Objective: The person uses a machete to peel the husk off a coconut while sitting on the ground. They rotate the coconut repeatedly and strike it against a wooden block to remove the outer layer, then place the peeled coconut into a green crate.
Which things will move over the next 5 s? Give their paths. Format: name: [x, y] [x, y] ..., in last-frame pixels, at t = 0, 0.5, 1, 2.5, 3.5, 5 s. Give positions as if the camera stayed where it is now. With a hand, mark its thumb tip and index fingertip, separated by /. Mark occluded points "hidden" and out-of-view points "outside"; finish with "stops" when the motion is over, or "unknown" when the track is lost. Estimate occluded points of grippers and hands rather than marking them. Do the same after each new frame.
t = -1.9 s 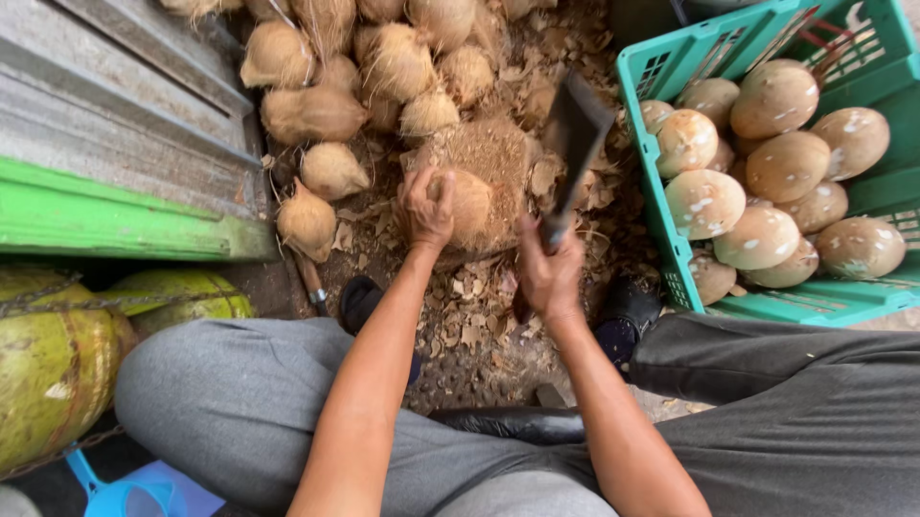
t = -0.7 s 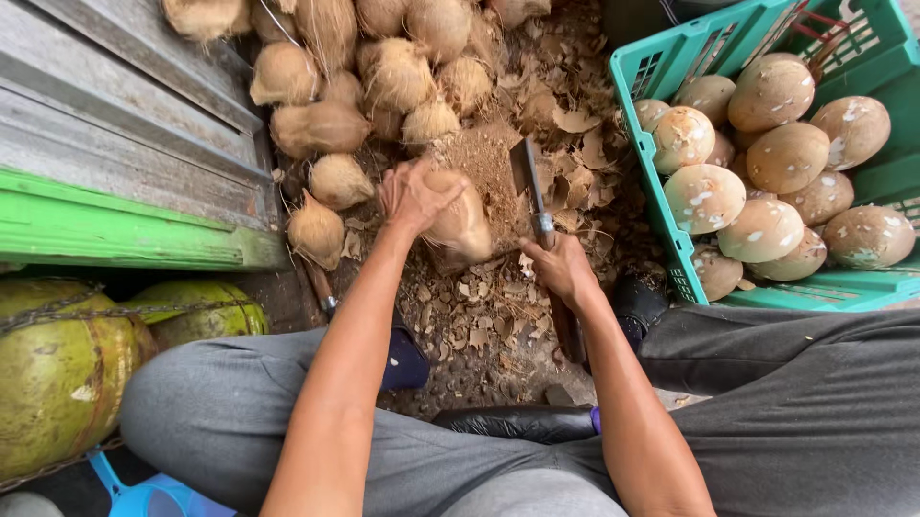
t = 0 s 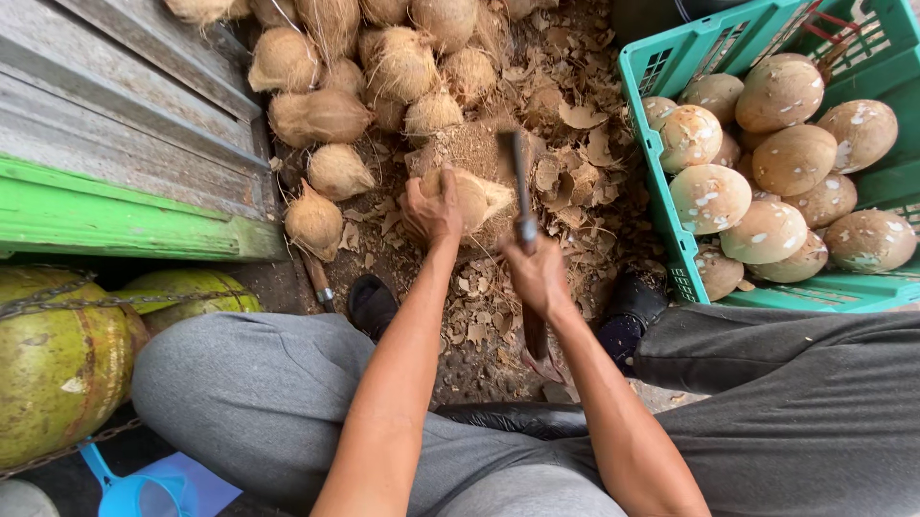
brown coconut: [457, 203] [451, 190] [457, 206] [460, 218] [441, 220] [445, 206]
cleaver-style machete with wooden handle: [526, 233] [506, 241] [553, 207] [538, 207] [541, 222] [540, 228]
tuft of coconut husk: hidden hidden hidden hidden [491, 220] [478, 255]
left hand: [445, 166]/[433, 184] [450, 198]/[430, 206] [439, 175]/[436, 186] [448, 178]/[435, 190] [428, 188]/[422, 202] [475, 190]/[447, 167]
right hand: [501, 235]/[516, 258] [492, 261]/[503, 274] [522, 227]/[531, 250] [513, 222]/[521, 246] [518, 232]/[532, 252] [468, 265]/[478, 283]

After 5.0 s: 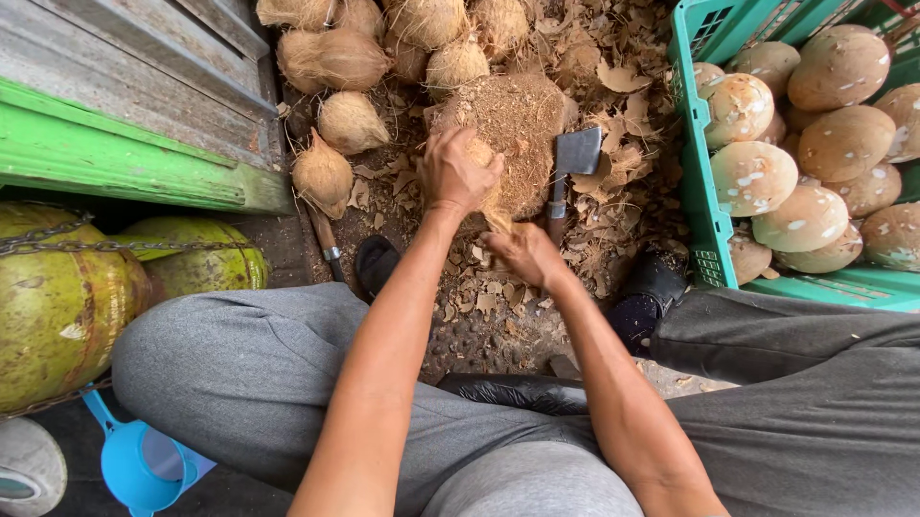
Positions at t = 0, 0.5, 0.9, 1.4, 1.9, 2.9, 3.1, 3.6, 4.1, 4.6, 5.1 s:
cleaver-style machete with wooden handle: [561, 198] [561, 198] [561, 198] [561, 198] [569, 211] [624, 159] [603, 149] [567, 169] [546, 199] [528, 210] [530, 221]
tuft of coconut husk: [497, 224] [551, 232] hidden hidden hidden hidden hidden hidden hidden hidden hidden
left hand: [499, 155]/[471, 127] [495, 157]/[461, 132] [495, 145]/[457, 126] [483, 185]/[436, 132] [466, 152]/[439, 139] [448, 142]/[449, 145] [448, 137]/[454, 143] [445, 142]/[455, 149] [448, 137]/[456, 152] [456, 138]/[457, 153] [459, 145]/[457, 159]
right hand: [486, 233]/[494, 253] [552, 258]/[570, 240] [844, 141]/[876, 134] [570, 217]/[599, 211] [563, 241]/[579, 226] [605, 171]/[607, 176] [596, 181]/[600, 186] [548, 207]/[552, 221] [526, 214]/[529, 226] [512, 222]/[526, 242] [516, 232]/[531, 254]

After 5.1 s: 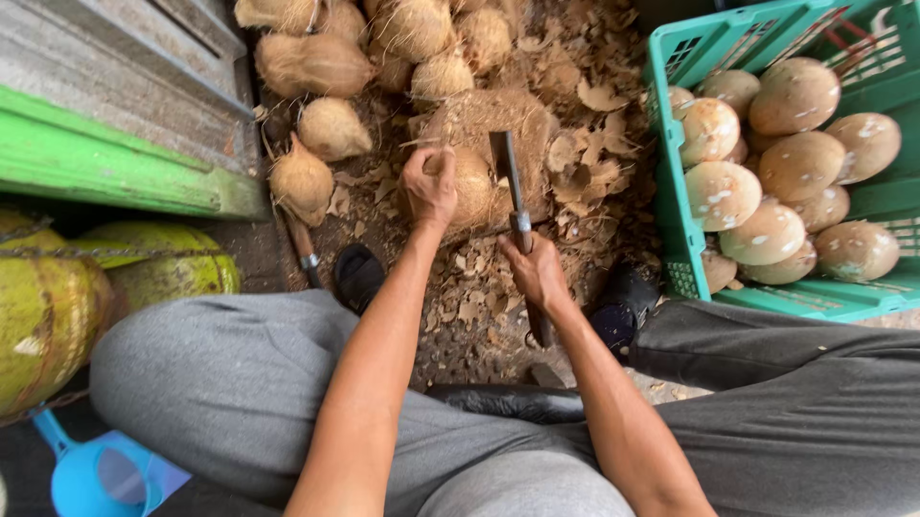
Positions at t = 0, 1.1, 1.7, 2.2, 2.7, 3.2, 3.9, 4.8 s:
cleaver-style machete with wooden handle: [520, 225] [517, 218] [539, 210] [543, 204] [569, 180] [579, 186] [512, 213] [516, 225]
left hand: [446, 147]/[442, 160] [438, 141]/[449, 155] [442, 140]/[448, 163] [461, 148]/[443, 154] [438, 140]/[438, 155] [432, 135]/[435, 155] [445, 160]/[432, 174] [438, 133]/[442, 150]
right hand: [502, 236]/[517, 257] [498, 227]/[514, 255] [507, 222]/[516, 248] [517, 214]/[532, 230] [531, 209]/[538, 233] [535, 201]/[535, 229] [494, 236]/[506, 256] [493, 239]/[512, 266]

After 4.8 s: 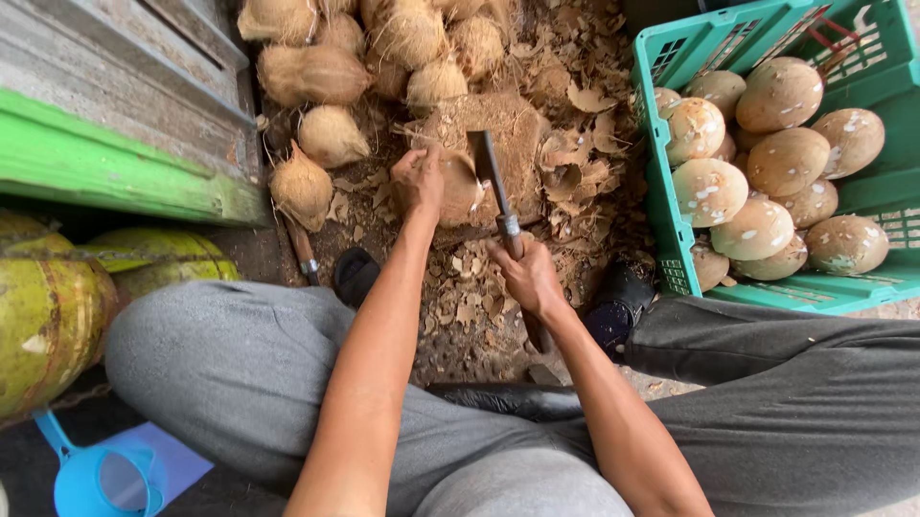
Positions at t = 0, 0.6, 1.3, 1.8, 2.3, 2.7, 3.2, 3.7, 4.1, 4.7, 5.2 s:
brown coconut: [443, 188] [446, 185] [429, 201] [445, 197] [442, 187] [440, 192] [435, 194] [437, 186] [440, 192] [444, 193] [438, 205]
cleaver-style machete with wooden handle: [509, 228] [541, 187] [498, 237] [545, 208] [508, 227] [505, 231] [512, 227] [510, 223] [552, 206] [512, 208] [505, 237]
left hand: [431, 142]/[435, 159] [430, 155]/[435, 173] [426, 164]/[418, 167] [435, 160]/[435, 181] [431, 157]/[435, 179] [434, 157]/[429, 184] [442, 179]/[427, 171] [424, 154]/[428, 166] [429, 151]/[432, 162] [438, 157]/[435, 170] [421, 169]/[420, 184]
right hand: [487, 242]/[506, 268] [508, 223]/[514, 249] [486, 261]/[494, 278] [509, 228]/[519, 257] [483, 248]/[494, 263] [498, 250]/[503, 262] [496, 250]/[504, 254] [486, 238]/[502, 259] [508, 216]/[509, 237] [494, 239]/[502, 255] [490, 252]/[506, 271]

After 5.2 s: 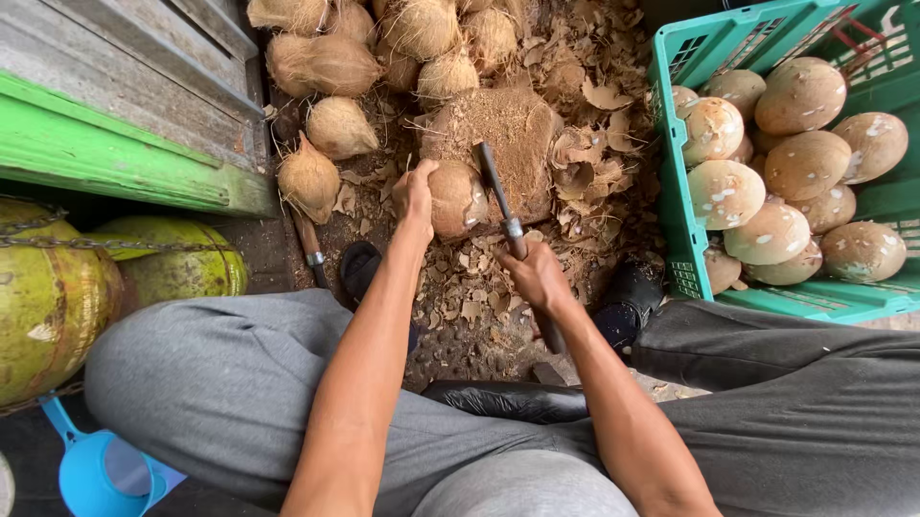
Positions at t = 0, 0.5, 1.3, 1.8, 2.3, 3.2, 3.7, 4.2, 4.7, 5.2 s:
cleaver-style machete with wooden handle: [515, 233] [565, 180] [533, 205] [516, 223] [525, 208] [527, 210] [569, 186] [531, 221] [524, 235] [526, 225]
left hand: [431, 160]/[430, 176] [436, 145]/[436, 159] [440, 149]/[441, 164] [433, 156]/[438, 170] [429, 157]/[435, 168] [437, 154]/[441, 168] [446, 153]/[446, 164] [440, 157]/[444, 174] [443, 148]/[439, 165] [446, 155]/[439, 152]
right hand: [499, 247]/[514, 267] [525, 213]/[533, 243] [508, 230]/[521, 256] [498, 240]/[515, 258] [502, 231]/[517, 260] [507, 234]/[521, 259] [518, 224]/[528, 249] [498, 230]/[511, 260] [502, 247]/[507, 262] [506, 235]/[515, 247]

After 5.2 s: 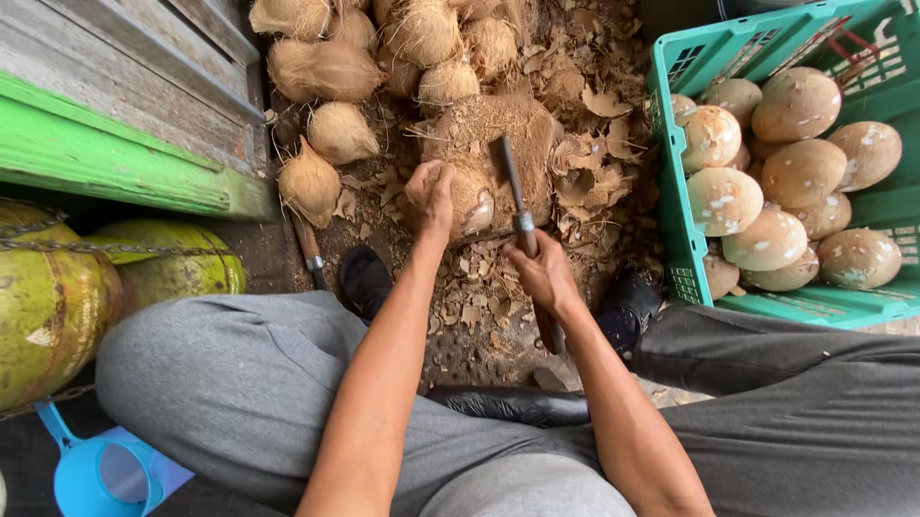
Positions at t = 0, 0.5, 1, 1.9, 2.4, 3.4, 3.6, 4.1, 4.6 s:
cleaver-style machete with wooden handle: [525, 227] [531, 206] [550, 197] [509, 240] [511, 229] [518, 224] [514, 227] stops
left hand: [444, 158]/[437, 156] [437, 155]/[442, 162] [445, 159]/[445, 168] [430, 159]/[430, 181] [432, 160]/[433, 165] [453, 173]/[431, 156] [437, 153]/[431, 165] [439, 153]/[438, 162] [440, 171]/[439, 174]
right hand: [506, 237]/[514, 249] [506, 231]/[516, 257] [510, 221]/[517, 248] [490, 259]/[506, 279] [489, 241]/[493, 262] [504, 242]/[504, 249] [498, 245]/[512, 256] [492, 244]/[505, 264] [490, 252]/[504, 272]

